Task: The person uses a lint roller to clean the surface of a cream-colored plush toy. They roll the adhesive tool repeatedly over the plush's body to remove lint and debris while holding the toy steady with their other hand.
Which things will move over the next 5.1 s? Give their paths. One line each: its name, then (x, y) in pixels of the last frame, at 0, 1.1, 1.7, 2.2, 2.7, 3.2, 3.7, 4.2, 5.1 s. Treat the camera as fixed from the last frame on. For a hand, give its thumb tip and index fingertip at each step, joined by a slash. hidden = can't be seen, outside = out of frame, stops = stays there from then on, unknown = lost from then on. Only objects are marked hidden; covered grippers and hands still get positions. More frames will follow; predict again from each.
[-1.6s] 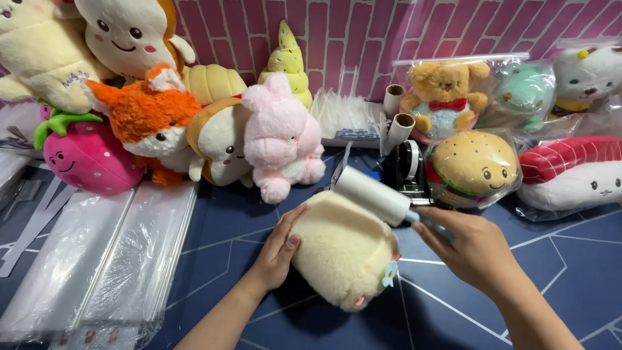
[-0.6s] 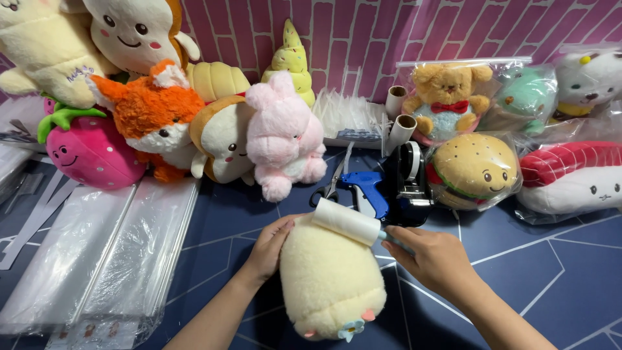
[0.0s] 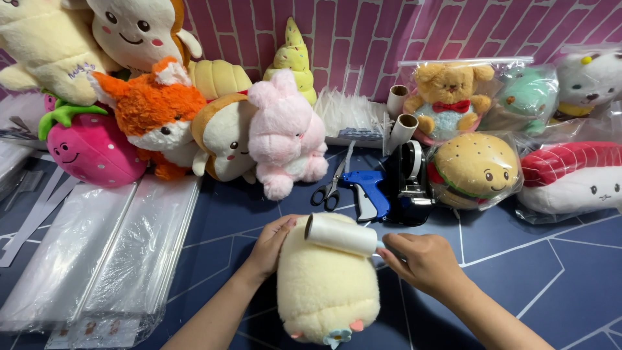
cream plush toy: (328, 279) (326, 278) (349, 239) (329, 225) (323, 214) (325, 216) (332, 224) (338, 229) (326, 213)
lint roller with light blue handle: (345, 236) (371, 199) (433, 207) (421, 202) (376, 190) (357, 224) (358, 236) (393, 188) (341, 263)
left hand: (294, 219)/(312, 219) (281, 213)/(264, 235) (325, 283)/(306, 203) (328, 263)/(279, 213) (326, 258)/(284, 211) (325, 257)/(286, 212) (332, 258)/(299, 216) (331, 265)/(308, 223) (327, 255)/(286, 203)
right hand: (382, 251)/(392, 251) (394, 225)/(406, 245) (388, 252)/(404, 252) (426, 244)/(408, 243) (400, 232)/(401, 214) (394, 252)/(391, 239) (405, 271)/(401, 255) (430, 231)/(428, 213) (389, 299)/(383, 283)

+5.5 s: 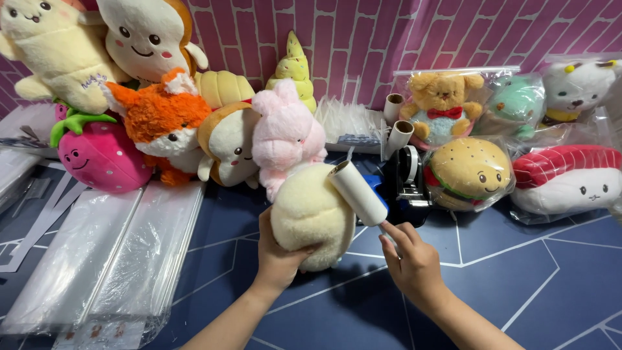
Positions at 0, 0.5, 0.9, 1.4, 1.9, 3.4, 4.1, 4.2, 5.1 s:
cream plush toy: (313, 217) (312, 216) (312, 216) (312, 215) (319, 223) (307, 212) (319, 212) (317, 214) (338, 244)
lint roller with light blue handle: (361, 195) (334, 233) (360, 201) (338, 227) (381, 190) (374, 221) (342, 234) (354, 215) (357, 232)
left hand: (320, 247)/(281, 207) (317, 244)/(278, 204) (315, 244)/(279, 204) (309, 241)/(281, 204) (304, 246)/(283, 201) (311, 242)/(271, 194) (327, 243)/(307, 206) (317, 244)/(305, 209) (305, 238)/(306, 209)
right hand: (385, 240)/(383, 222) (366, 264)/(363, 250) (380, 244)/(382, 229) (368, 261)/(365, 248) (395, 233)/(397, 219) (396, 259)/(398, 243) (379, 260)/(375, 248) (383, 248)/(379, 235) (399, 266)/(389, 249)

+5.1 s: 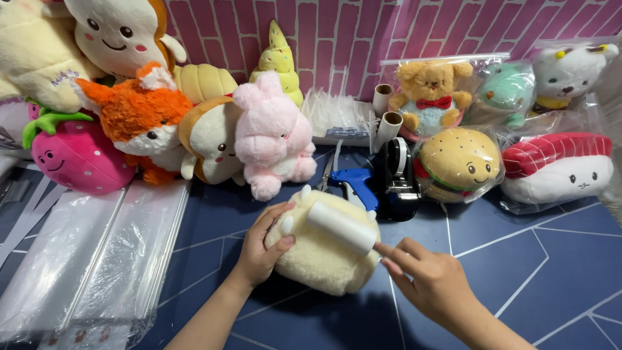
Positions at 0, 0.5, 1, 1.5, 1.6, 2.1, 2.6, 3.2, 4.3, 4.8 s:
cream plush toy: (326, 241) (326, 247) (329, 248) (320, 239) (319, 233) (319, 219) (323, 243) (313, 227) (320, 240) (311, 245)
lint roller with light blue handle: (345, 228) (333, 278) (371, 205) (326, 274) (338, 254) (348, 228) (384, 201) (363, 222) (372, 209) (337, 224)
left hand: (291, 237)/(293, 206) (290, 231)/(296, 206) (282, 228)/(297, 213) (274, 218)/(286, 209) (274, 218)/(284, 209) (298, 244)/(268, 190) (295, 265)/(292, 200) (283, 225)/(270, 203) (302, 252)/(280, 202) (280, 239)/(275, 202)
right hand: (388, 262)/(378, 245) (387, 299)/(373, 287) (408, 238)/(399, 222) (378, 292)/(363, 283) (385, 281)/(374, 268) (385, 263)/(378, 247) (416, 237)/(410, 219) (395, 261)/(389, 243) (394, 250)/(390, 234) (368, 260)/(363, 246)

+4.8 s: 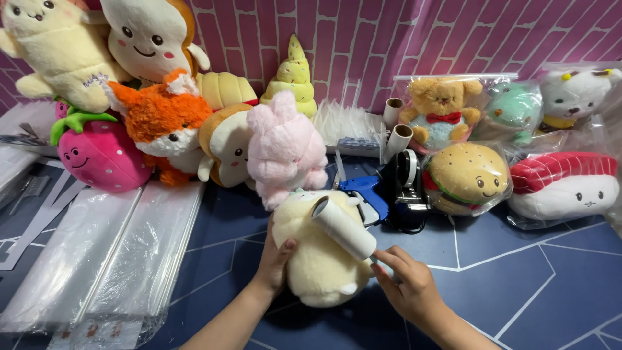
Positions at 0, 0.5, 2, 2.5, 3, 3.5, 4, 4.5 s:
cream plush toy: (322, 249) (323, 246) (319, 236) (309, 231) (314, 239) (310, 231) (310, 239) (314, 240)
lint roller with light blue handle: (347, 229) (366, 210) (355, 219) (374, 205) (368, 209) (362, 223) (370, 204) (367, 222)
left hand: (292, 241)/(287, 206) (303, 250)/(283, 212) (291, 237)/(294, 202) (278, 233)/(288, 209) (280, 238)/(297, 213) (279, 239)/(296, 205) (277, 244)/(295, 210) (242, 255)/(262, 228)
right hand: (377, 267)/(372, 252) (386, 255)/(388, 240) (381, 261)/(381, 246) (394, 251)/(396, 235) (389, 250)/(389, 234) (384, 261)/(384, 246) (388, 247)/(390, 231) (384, 260)/(380, 254)

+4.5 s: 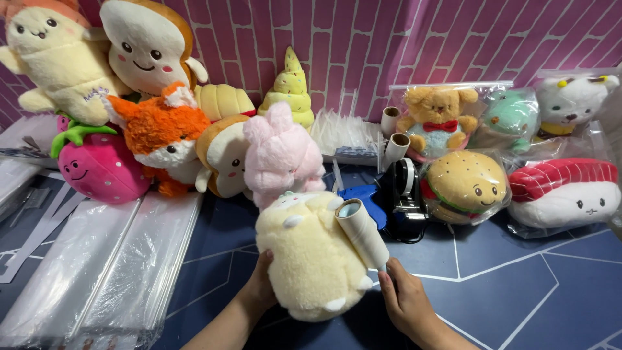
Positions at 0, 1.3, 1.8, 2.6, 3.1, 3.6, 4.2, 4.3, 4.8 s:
cream plush toy: (312, 255) (303, 253) (311, 262) (326, 276) (310, 256) (325, 275) (314, 253) stops
lint roller with light blue handle: (364, 236) (359, 257) (374, 225) (382, 221) (359, 251) (373, 221) (344, 267) (345, 267) (364, 238)
left hand: (238, 271)/(260, 242) (263, 257)/(291, 226) (261, 260)/(290, 229) (281, 267)/(273, 222) (287, 271)/(272, 226) (292, 270)/(279, 226) (289, 276)/(280, 216) (290, 276)/(276, 217) (291, 279)/(278, 222)
right hand: (383, 275)/(378, 269) (382, 284)/(374, 279) (391, 260)/(394, 273) (395, 256)/(389, 266) (382, 281)/(382, 283) (389, 255)/(391, 268) (375, 288)/(375, 286) (376, 288)/(375, 285) (384, 271)/(386, 277)

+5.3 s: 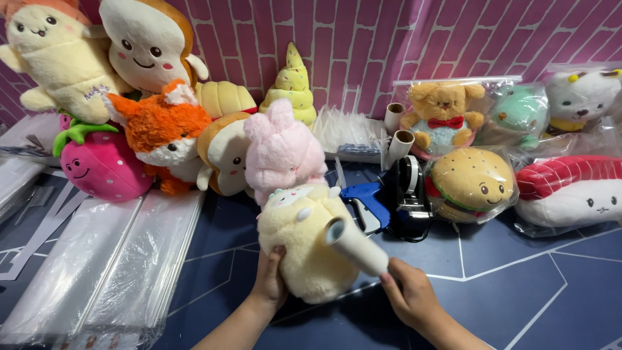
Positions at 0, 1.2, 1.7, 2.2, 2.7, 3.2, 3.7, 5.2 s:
cream plush toy: (309, 242) (321, 266) (324, 271) (310, 244) (321, 257) (317, 250) (314, 246) (306, 242)
lint roller with light blue handle: (359, 248) (384, 219) (378, 236) (365, 250) (381, 218) (371, 229) (340, 272) (383, 211)
left hand: (282, 246)/(281, 215) (238, 284)/(243, 252) (237, 293)/(243, 261) (261, 268)/(266, 235) (273, 256)/(277, 221) (280, 259)/(272, 221) (287, 268)/(275, 218) (280, 246)/(287, 215)
right hand: (384, 275)/(389, 283) (399, 256)/(400, 259) (395, 267)/(391, 264) (388, 277)/(387, 279) (399, 252)/(405, 265) (390, 263)/(397, 272) (372, 291)/(367, 278) (401, 248)/(400, 252)

